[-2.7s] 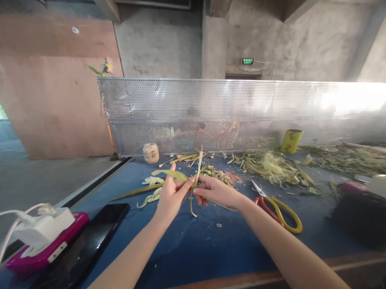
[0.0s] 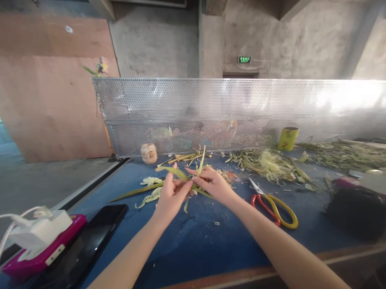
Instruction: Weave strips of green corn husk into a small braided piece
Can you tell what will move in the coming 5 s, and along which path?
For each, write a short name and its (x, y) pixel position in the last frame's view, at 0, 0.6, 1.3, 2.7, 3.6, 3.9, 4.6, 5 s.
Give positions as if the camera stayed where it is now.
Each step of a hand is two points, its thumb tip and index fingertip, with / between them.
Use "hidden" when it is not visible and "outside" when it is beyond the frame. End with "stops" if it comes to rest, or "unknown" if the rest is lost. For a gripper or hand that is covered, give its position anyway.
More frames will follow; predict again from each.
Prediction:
left hand: (194, 180)/(177, 162) (198, 183)/(189, 166) (190, 178)/(172, 161) (183, 175)/(158, 159) (191, 183)/(173, 162) (196, 187)/(181, 169) (194, 181)/(177, 161) (194, 182)/(177, 161)
right hand: (193, 178)/(186, 175) (195, 175)/(187, 174) (191, 182)/(187, 177) (188, 187)/(188, 191) (192, 180)/(190, 179) (193, 179)/(195, 181) (194, 177)/(187, 172) (193, 175)/(189, 176)

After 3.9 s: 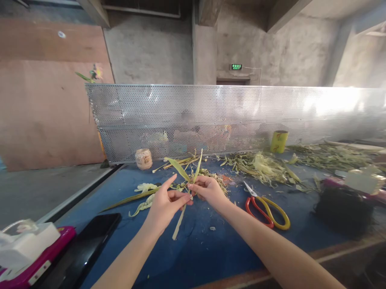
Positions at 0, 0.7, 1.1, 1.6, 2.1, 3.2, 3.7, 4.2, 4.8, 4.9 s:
green corn husk braid with loose strips: (190, 185) (187, 186) (187, 186) (186, 187) (183, 188) (183, 186) (185, 185) (186, 184) (182, 184) (182, 185)
left hand: (192, 193)/(177, 174) (189, 187)/(173, 167) (189, 188)/(173, 167) (185, 185)/(157, 165) (181, 183)/(157, 166) (184, 187)/(166, 168) (185, 187)/(167, 165) (186, 189)/(171, 167) (182, 187)/(169, 170) (183, 188)/(170, 172)
right hand: (188, 184)/(190, 186) (189, 182)/(183, 178) (188, 181)/(184, 181) (187, 186)/(188, 194) (182, 193)/(187, 199) (187, 206)/(181, 196) (189, 186)/(192, 187) (189, 184)/(195, 187) (194, 186)/(194, 172) (194, 188)/(186, 177)

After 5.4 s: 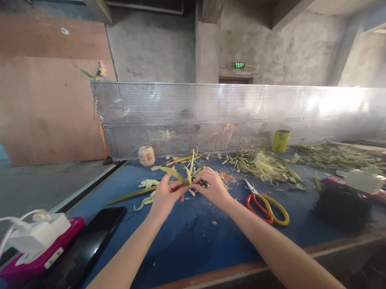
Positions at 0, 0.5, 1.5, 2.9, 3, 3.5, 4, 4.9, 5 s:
left hand: (191, 186)/(180, 167) (192, 190)/(183, 170) (194, 186)/(183, 167) (194, 187)/(187, 173) (194, 187)/(190, 175) (192, 183)/(184, 171) (193, 184)/(187, 173) (191, 187)/(189, 175) (191, 188)/(189, 176)
right hand: (191, 185)/(193, 186) (190, 184)/(196, 183) (194, 176)/(197, 189) (190, 182)/(188, 182) (191, 181)/(189, 182) (194, 177)/(197, 182) (194, 181)/(197, 181) (194, 190)/(195, 190) (195, 190)/(195, 192)

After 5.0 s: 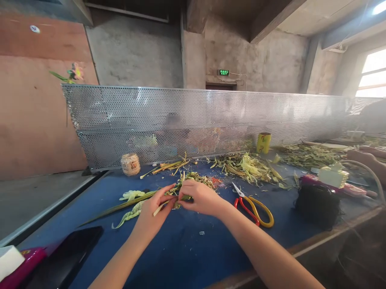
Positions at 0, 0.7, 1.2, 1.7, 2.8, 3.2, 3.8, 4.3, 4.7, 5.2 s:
left hand: (176, 199)/(175, 186) (175, 194)/(173, 186) (173, 197)/(174, 189) (172, 197)/(174, 185) (170, 193)/(170, 184) (171, 194)/(172, 185) (171, 192)/(175, 195) (172, 192)/(176, 199) (176, 193)/(179, 189) (170, 192)/(175, 186)
right hand: (180, 201)/(181, 203) (177, 201)/(179, 203) (176, 204)/(178, 206) (175, 207)/(177, 206) (178, 201)/(178, 198) (178, 202)/(178, 202) (177, 205)/(176, 201) (181, 206)/(176, 201) (182, 206)/(176, 181) (182, 201)/(179, 178)

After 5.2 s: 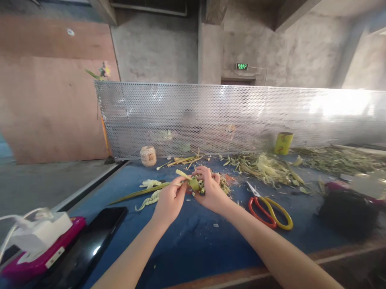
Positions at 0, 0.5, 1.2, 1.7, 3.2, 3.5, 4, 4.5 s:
green corn husk braid with loose strips: (192, 184) (198, 183) (188, 181) (188, 183) (183, 175) (193, 179) (195, 177) (193, 185)
left hand: (188, 183)/(192, 178) (195, 187)/(191, 172) (190, 185)/(187, 177) (186, 179)/(184, 172) (180, 175)/(173, 161) (190, 184)/(181, 164) (191, 182)/(174, 161) (185, 178)/(171, 159)
right hand: (198, 192)/(196, 170) (195, 193)/(195, 176) (194, 190)/(193, 172) (189, 189)/(194, 196) (198, 183)/(204, 188) (193, 184)/(195, 179) (195, 178)/(191, 177) (191, 187)/(193, 192)

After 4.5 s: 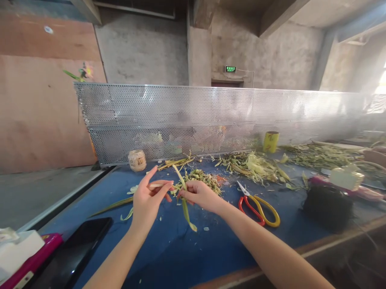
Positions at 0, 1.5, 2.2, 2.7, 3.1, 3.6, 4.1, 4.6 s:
left hand: (172, 184)/(157, 165) (184, 191)/(177, 173) (178, 187)/(166, 171) (184, 190)/(172, 171) (176, 185)/(161, 166) (171, 182)/(157, 166) (185, 197)/(172, 175) (183, 195)/(172, 173)
right hand: (180, 193)/(181, 198) (184, 185)/(184, 187) (182, 189)/(182, 186) (178, 192)/(175, 184) (181, 189)/(183, 198) (177, 190)/(180, 201) (178, 191)/(180, 192) (185, 181)/(176, 180)

